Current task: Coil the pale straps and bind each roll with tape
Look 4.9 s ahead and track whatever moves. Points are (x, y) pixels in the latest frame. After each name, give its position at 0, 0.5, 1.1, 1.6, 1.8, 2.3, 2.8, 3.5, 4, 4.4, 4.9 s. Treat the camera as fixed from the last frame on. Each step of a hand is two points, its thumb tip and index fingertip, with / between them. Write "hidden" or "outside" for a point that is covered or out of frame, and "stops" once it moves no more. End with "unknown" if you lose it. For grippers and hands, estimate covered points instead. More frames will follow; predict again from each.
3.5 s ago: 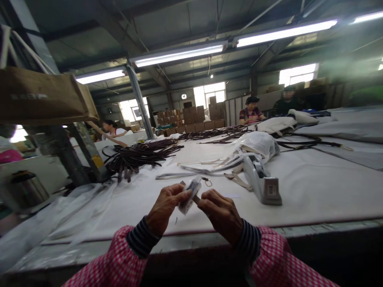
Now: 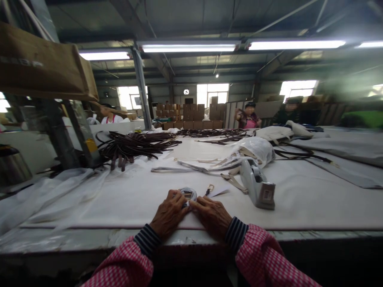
pale strap with metal clasp: (189, 195) (186, 198) (184, 196) (180, 192) (178, 191) (177, 190) (174, 188) (175, 187) (174, 189) stops
left hand: (188, 206)/(188, 206) (186, 205)/(185, 206) (184, 202)/(183, 202) (181, 198)/(178, 197) (178, 196)/(178, 196) (175, 193)/(175, 196) (173, 190)/(173, 194) (173, 192)/(172, 196) stops
right hand: (196, 212)/(187, 204) (271, 176)/(269, 180) (265, 178)/(268, 182) (269, 190)/(273, 195) (267, 191)/(273, 197) (209, 196)/(215, 207) (174, 188)/(182, 196) (174, 188)/(183, 197) (173, 189)/(181, 197) (174, 193)/(178, 197) (175, 196)/(179, 198)

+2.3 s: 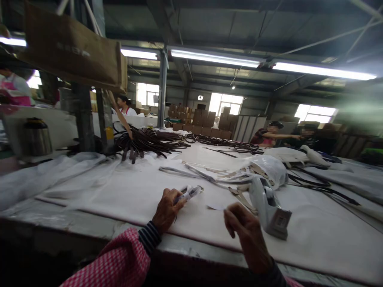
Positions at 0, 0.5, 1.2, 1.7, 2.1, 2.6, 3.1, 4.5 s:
pale strap with metal clasp: (187, 195) (186, 192) (186, 192) (185, 193) (184, 193) (184, 195) (186, 196) (179, 205)
right hand: (225, 211)/(229, 224) (187, 193)/(192, 203) (186, 193)/(193, 204) (185, 193)/(191, 203) (186, 198)/(188, 203) (185, 202)/(188, 204) (187, 203)/(191, 196) (187, 201)/(184, 202)

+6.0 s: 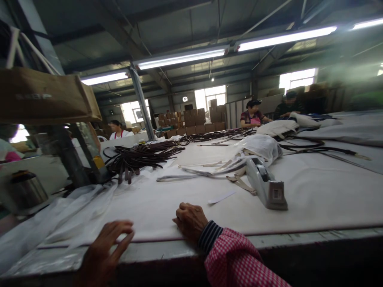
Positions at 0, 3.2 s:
pale strap in translucent wrap: (177, 177) (199, 265)
left hand: (147, 218)/(146, 221) (192, 256)/(170, 264)

